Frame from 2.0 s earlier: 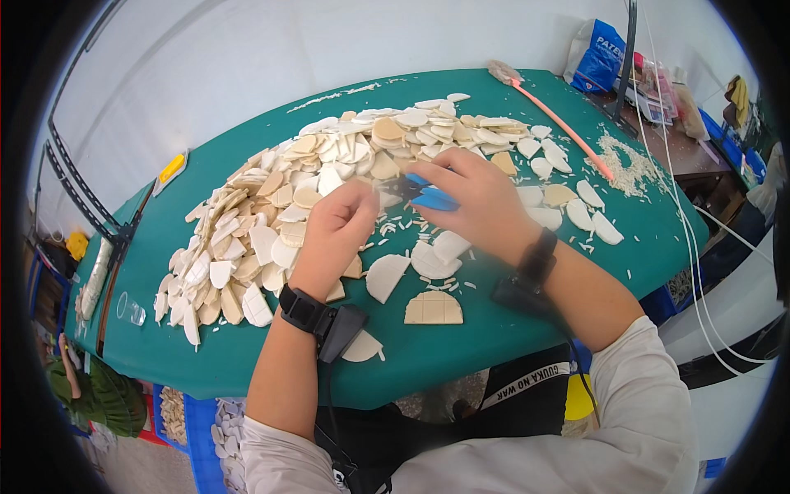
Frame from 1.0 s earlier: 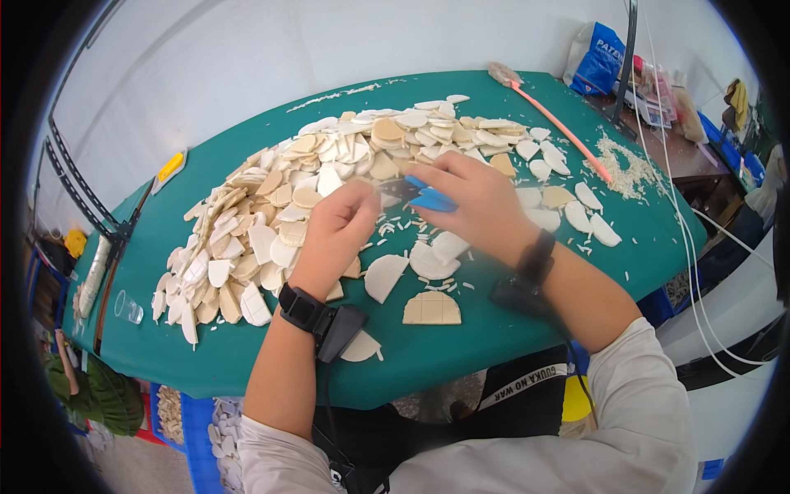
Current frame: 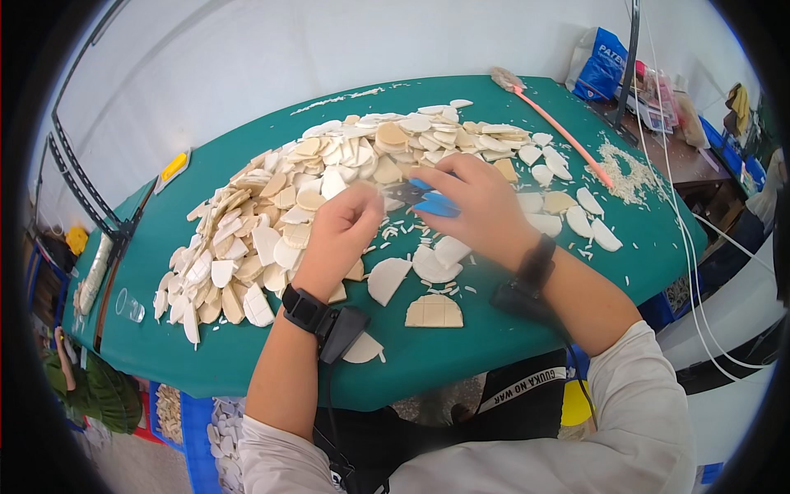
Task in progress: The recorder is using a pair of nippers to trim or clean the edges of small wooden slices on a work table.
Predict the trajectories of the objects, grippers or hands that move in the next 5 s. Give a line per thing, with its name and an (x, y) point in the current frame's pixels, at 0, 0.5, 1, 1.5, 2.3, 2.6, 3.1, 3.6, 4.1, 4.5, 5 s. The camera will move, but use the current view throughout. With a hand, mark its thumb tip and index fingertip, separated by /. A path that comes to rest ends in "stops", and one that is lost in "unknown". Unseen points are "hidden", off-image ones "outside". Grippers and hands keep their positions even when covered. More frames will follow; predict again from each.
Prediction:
blue-handled nippers: (426, 198) (425, 198) (425, 198) (426, 197) (420, 200) (419, 209) (442, 183) (432, 206) (435, 207) (442, 207) (435, 213)
small pale wooden sliver: (381, 190) (383, 191) (384, 191) (384, 190) hidden hidden (367, 190) (398, 210) (400, 212) stops
left hand: (378, 207)/(383, 212) (380, 208)/(385, 213) (382, 207)/(385, 213) (380, 207)/(383, 210) (393, 205)/(404, 215) (388, 202)/(400, 214) (365, 197)/(367, 222) (392, 215)/(388, 242) unknown
right hand: (426, 213)/(417, 177) (424, 213)/(421, 177) (425, 213)/(420, 179) (425, 212)/(422, 181) (420, 190)/(418, 205) (396, 231)/(424, 209) (432, 205)/(443, 162) (420, 222)/(427, 187) (418, 224)/(431, 195) (432, 223)/(438, 194) (420, 228)/(436, 203)

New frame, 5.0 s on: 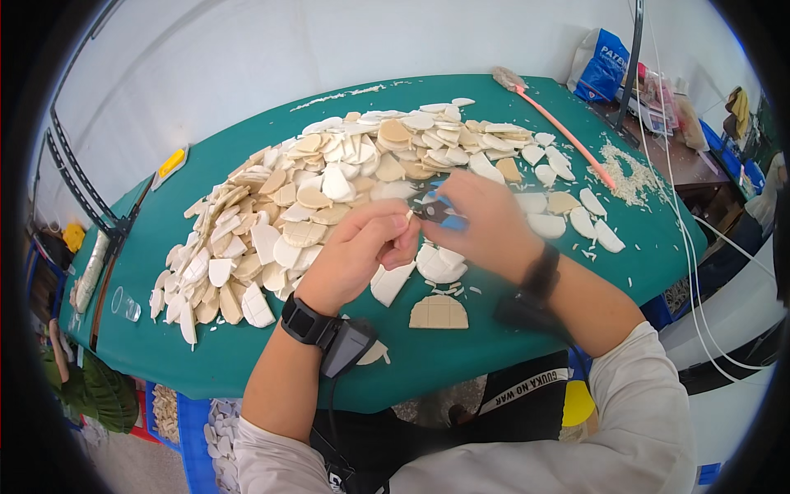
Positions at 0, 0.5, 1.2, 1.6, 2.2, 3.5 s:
blue-handled nippers: (441, 212) (438, 211) (440, 212) (446, 219) (440, 220) (441, 231)
small pale wooden sliver: (410, 215) (408, 216) (410, 218) (409, 218) (413, 225) (409, 234)
left hand: (403, 221)/(394, 249) (400, 222)/(391, 249) (402, 224)/(391, 252) (401, 225)/(389, 252) (403, 228)/(396, 253) (398, 236)/(397, 256)
right hand: (425, 227)/(441, 203) (421, 222)/(434, 194) (423, 228)/(432, 192) (431, 230)/(441, 211) (428, 233)/(429, 199) (428, 240)/(434, 218)

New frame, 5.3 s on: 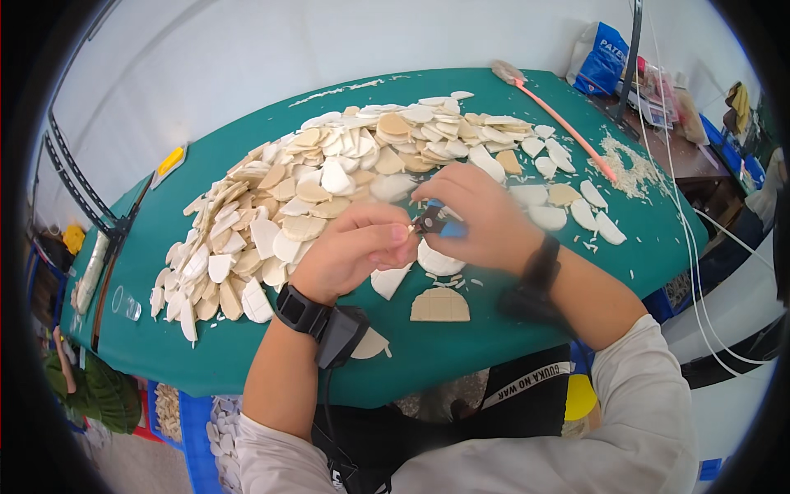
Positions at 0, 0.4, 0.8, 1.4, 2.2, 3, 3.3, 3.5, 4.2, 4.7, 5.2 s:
small pale wooden sliver: (411, 228) (413, 224) (404, 212) (406, 213) (397, 212) (401, 229) (404, 222) (403, 221) (402, 220) (405, 219) (404, 213)
left hand: (399, 230)/(395, 258) (400, 226)/(405, 253) (393, 215)/(392, 244) (394, 216)/(399, 240) (391, 212)/(377, 240) (387, 226)/(385, 239) (390, 218)/(382, 240) (388, 217)/(381, 240) (386, 222)/(400, 232) (390, 221)/(402, 233) (391, 211)/(390, 245)

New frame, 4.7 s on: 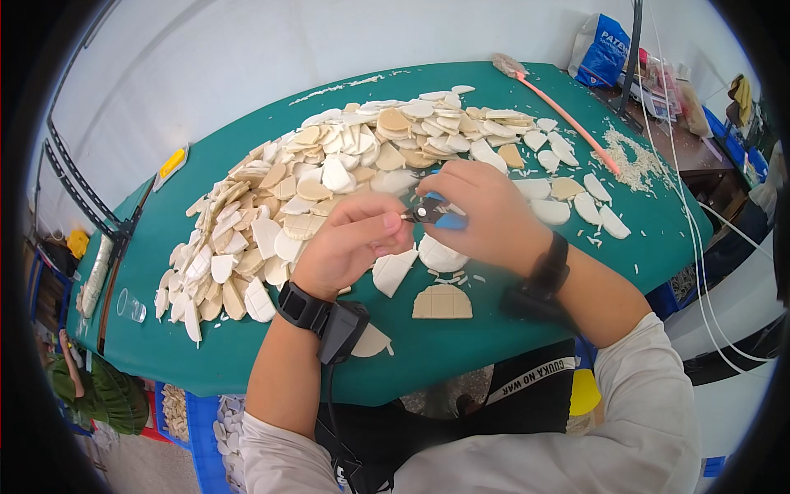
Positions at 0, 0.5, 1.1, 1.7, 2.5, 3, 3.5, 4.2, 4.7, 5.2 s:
left hand: (389, 219)/(401, 231) (389, 209)/(390, 243) (390, 206)/(394, 242) (387, 207)/(387, 237) (382, 204)/(368, 240) (383, 205)/(371, 242) unknown

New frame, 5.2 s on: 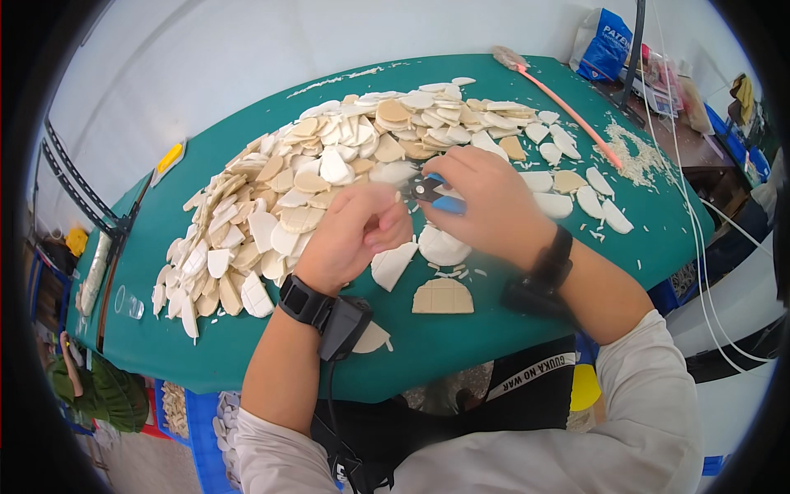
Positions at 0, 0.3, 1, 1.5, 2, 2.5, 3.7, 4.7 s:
blue-handled nippers: (437, 194) (438, 192) (455, 199) (463, 191) (441, 189) (435, 200) (437, 198) (437, 188)
small pale wooden sliver: (397, 196) (397, 195) (413, 200) (419, 195) (401, 192) (402, 199) (405, 197) (395, 188)
left hand: (389, 196)/(375, 227) (389, 193)/(375, 225) (404, 212)/(396, 234) (414, 200)/(424, 206) (394, 196)/(388, 201) (392, 203)/(386, 207) (393, 197)/(380, 212) (383, 187)/(388, 203)
right hand: (428, 209)/(434, 182) (430, 205)/(433, 178) (418, 212)/(420, 192) (424, 205)/(422, 191) (429, 202)/(425, 173) (427, 214)/(418, 184) (428, 212)/(425, 186) (434, 201)/(432, 170)

